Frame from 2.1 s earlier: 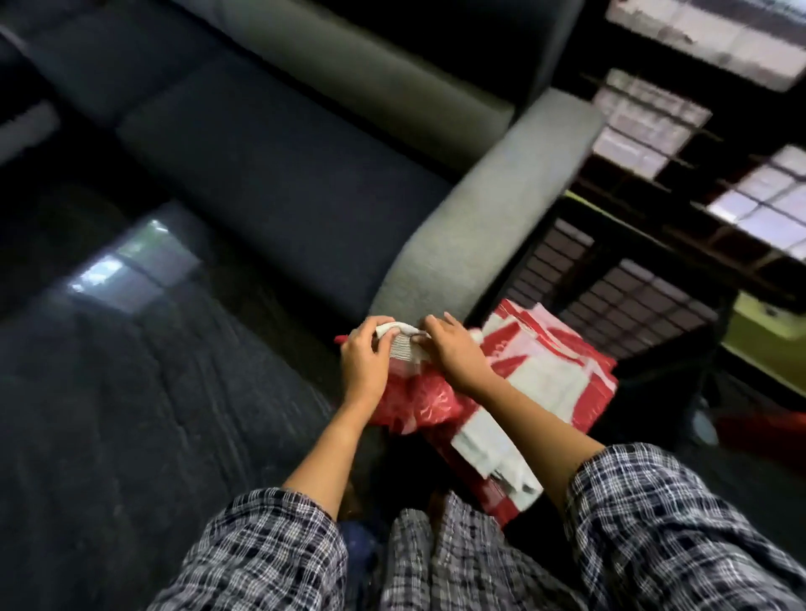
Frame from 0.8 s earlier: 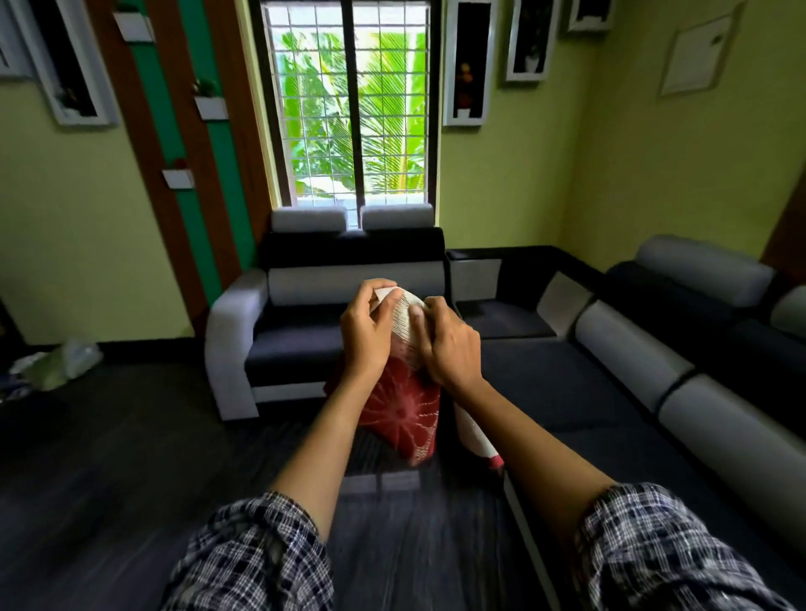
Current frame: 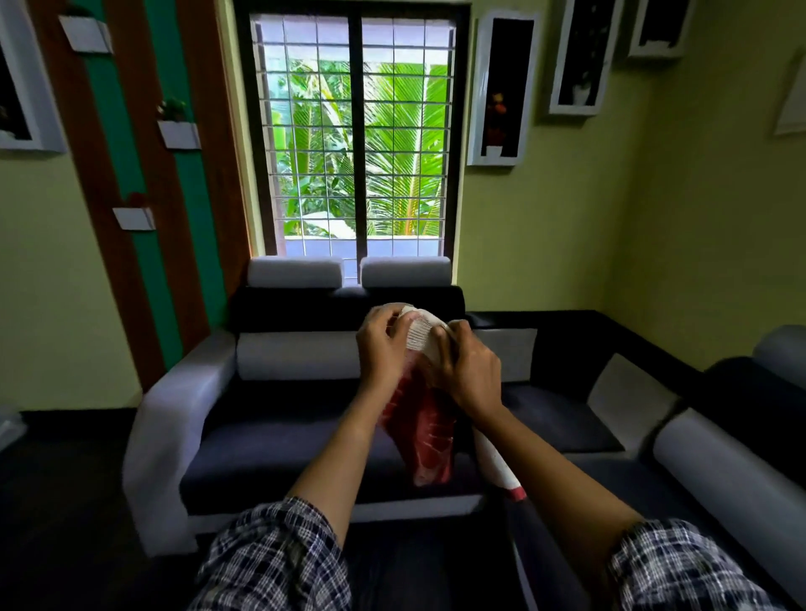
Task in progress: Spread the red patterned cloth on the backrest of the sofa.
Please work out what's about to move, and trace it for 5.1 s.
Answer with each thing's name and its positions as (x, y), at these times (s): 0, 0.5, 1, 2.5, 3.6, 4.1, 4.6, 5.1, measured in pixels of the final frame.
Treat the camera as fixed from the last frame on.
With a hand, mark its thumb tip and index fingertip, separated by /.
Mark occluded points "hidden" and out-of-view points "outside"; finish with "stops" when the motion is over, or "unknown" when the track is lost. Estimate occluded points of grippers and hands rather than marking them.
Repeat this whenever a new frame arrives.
red and white floral cloth: (422, 403) (402, 327) (400, 285) (406, 269) (413, 278) (404, 281) stops
left hand: (407, 312)/(407, 308) (404, 272)/(411, 270) (386, 244)/(391, 243) (397, 243)/(395, 243) (411, 253)/(408, 247) (394, 242)/(385, 237) (394, 245)/(396, 243) (409, 262)/(408, 255)
right hand: (437, 326)/(447, 335) (419, 276)/(414, 283) (412, 265)/(416, 268) (423, 243)/(422, 241) (407, 252)/(406, 249) (421, 265)/(418, 265) (412, 262)/(412, 263) (406, 255)/(404, 252)

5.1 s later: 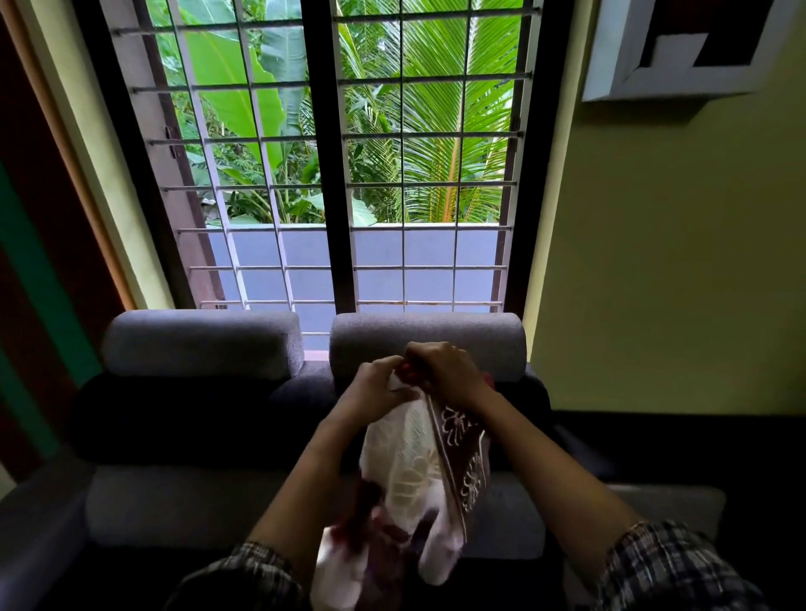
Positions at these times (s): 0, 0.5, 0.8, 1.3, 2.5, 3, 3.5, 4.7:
red and white floral cloth: (413, 479) (416, 463) (442, 468) (424, 489) (460, 513) (464, 539) (431, 610) (496, 485)
left hand: (418, 397)/(417, 371) (422, 397)/(424, 390) (410, 372)/(411, 353) (416, 363)/(425, 363) (372, 369)/(379, 374) (364, 389)/(367, 386) (321, 434)/(327, 428) (409, 349)/(401, 348)
right hand: (409, 373)/(405, 362) (464, 342)/(450, 339) (443, 329)/(437, 329) (458, 352)/(444, 342) (491, 399)/(479, 388) (583, 412)/(574, 403) (647, 467)/(627, 445) (614, 343)/(606, 328)

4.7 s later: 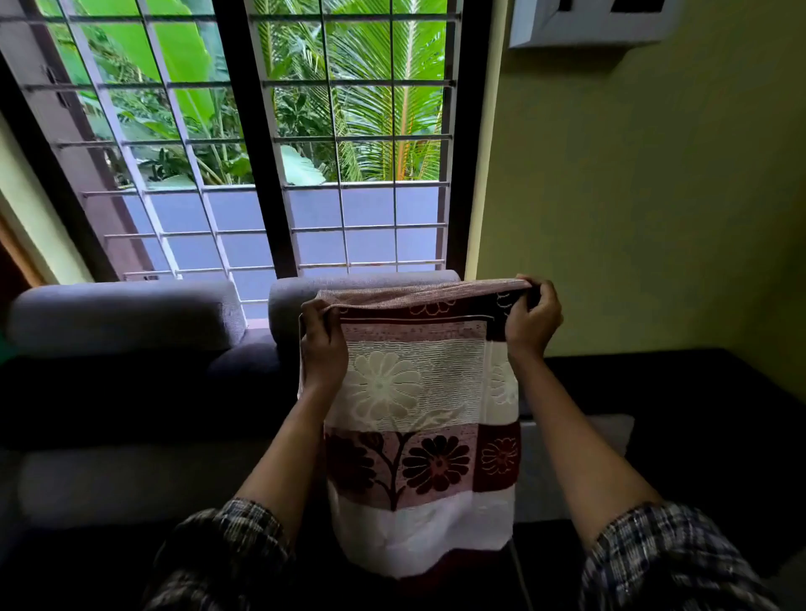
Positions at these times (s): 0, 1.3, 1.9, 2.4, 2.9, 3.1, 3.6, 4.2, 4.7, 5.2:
red and white floral cloth: (422, 428) (414, 318) (403, 317) (396, 307) (386, 305) (369, 302) (370, 305) (373, 312) (369, 334) (369, 350)
left hand: (335, 309)/(329, 309) (393, 264)/(389, 250) (385, 266)/(386, 270) (308, 285)/(308, 279) (301, 290)/(304, 284) (259, 254)/(264, 255) (253, 262)/(255, 265) (260, 274)/(264, 286) (267, 328)/(266, 327) (262, 325)/(258, 328)
right hand: (528, 292)/(522, 278) (450, 252)/(454, 254) (391, 270)/(394, 273) (334, 271)/(334, 263) (328, 252)/(323, 253) (316, 252)/(312, 247) (313, 250)/(316, 258) (315, 263)/(321, 267) (280, 339)/(282, 343) (298, 397)/(288, 392)

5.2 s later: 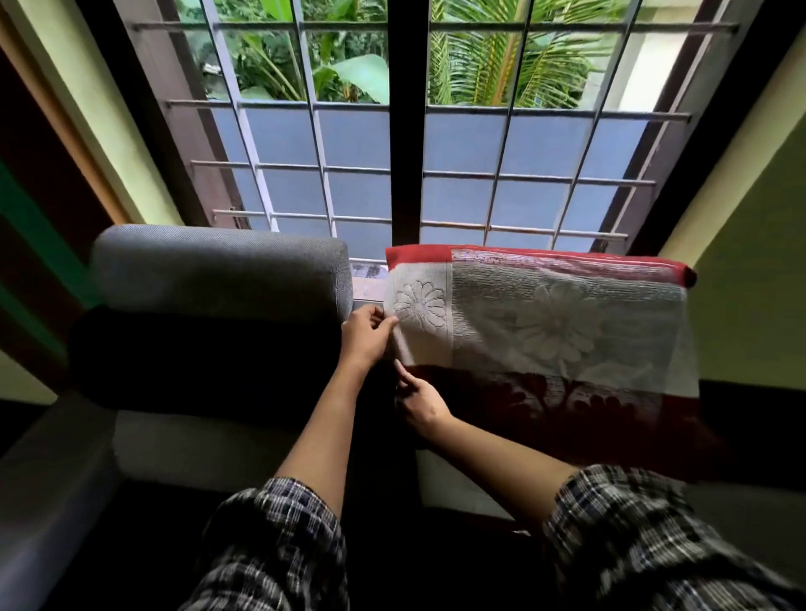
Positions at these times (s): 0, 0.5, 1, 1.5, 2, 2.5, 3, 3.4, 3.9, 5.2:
red and white floral cloth: (542, 378) (531, 388) (532, 388) (532, 388) (509, 372) (500, 374) (519, 388) (519, 388) (522, 385) (525, 382)
left hand: (393, 319)/(386, 321) (385, 329)/(379, 333) (408, 343)/(408, 345) (557, 351)/(553, 356) (658, 391)/(643, 392) (641, 400)/(626, 394) (518, 378)/(514, 371) (390, 341)/(398, 336) (368, 292)/(371, 300) (374, 251)/(366, 256)
right hand: (429, 419)/(410, 404) (378, 449)/(369, 456) (444, 385)/(453, 353) (656, 368)/(642, 368) (703, 420)/(700, 414) (717, 441)/(714, 426) (595, 423)/(594, 415) (464, 424)/(469, 414) (391, 401)/(391, 398) (365, 396)/(383, 381)

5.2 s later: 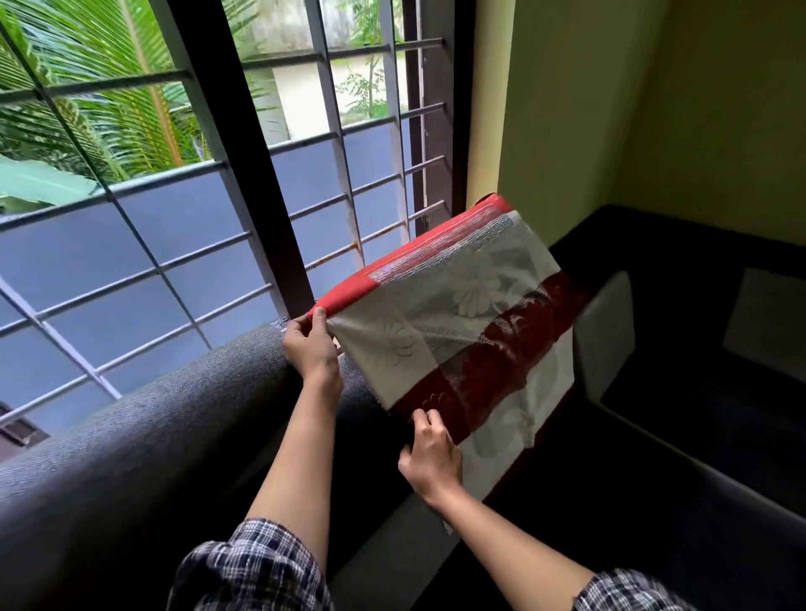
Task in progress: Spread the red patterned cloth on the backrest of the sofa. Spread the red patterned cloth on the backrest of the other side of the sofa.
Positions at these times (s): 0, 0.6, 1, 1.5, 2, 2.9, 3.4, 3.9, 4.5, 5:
red and white floral cloth: (469, 338) (462, 343) (460, 349) stops
left hand: (320, 307)/(320, 315) (323, 314)/(327, 321) (320, 317)/(324, 321) (326, 336)/(324, 327) (418, 411)/(412, 400) unknown
right hand: (416, 440)/(415, 415) (418, 466)/(422, 462) (427, 460)/(421, 430) (421, 443)/(422, 407) (525, 397)/(494, 395) unknown

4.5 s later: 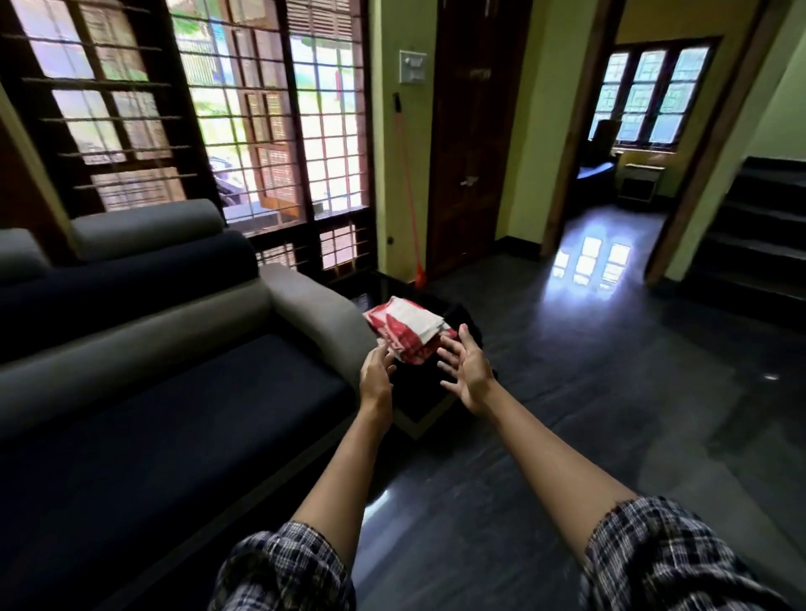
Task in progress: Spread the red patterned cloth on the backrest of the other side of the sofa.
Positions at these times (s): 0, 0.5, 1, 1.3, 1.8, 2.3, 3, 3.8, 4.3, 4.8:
red and white floral cloth: (408, 322) (408, 322) (408, 322) (408, 322) (408, 322) (406, 323) (395, 303) (344, 292) (302, 354) outside
left hand: (385, 342)/(398, 342) (431, 266)/(432, 272) (426, 257)/(425, 263) (409, 273)/(408, 280) (399, 295)/(400, 302) (400, 307)/(401, 312) (395, 294)/(394, 290) (327, 256)/(331, 267) (272, 308)/(267, 331) unknown
right hand: (462, 326)/(439, 337) (472, 264)/(458, 278) (455, 252)/(446, 266) (437, 267)/(431, 280) (425, 302)/(427, 311) (423, 319)/(425, 320) (404, 291)/(400, 287) (328, 252)/(334, 258) (250, 268)/(255, 289) outside

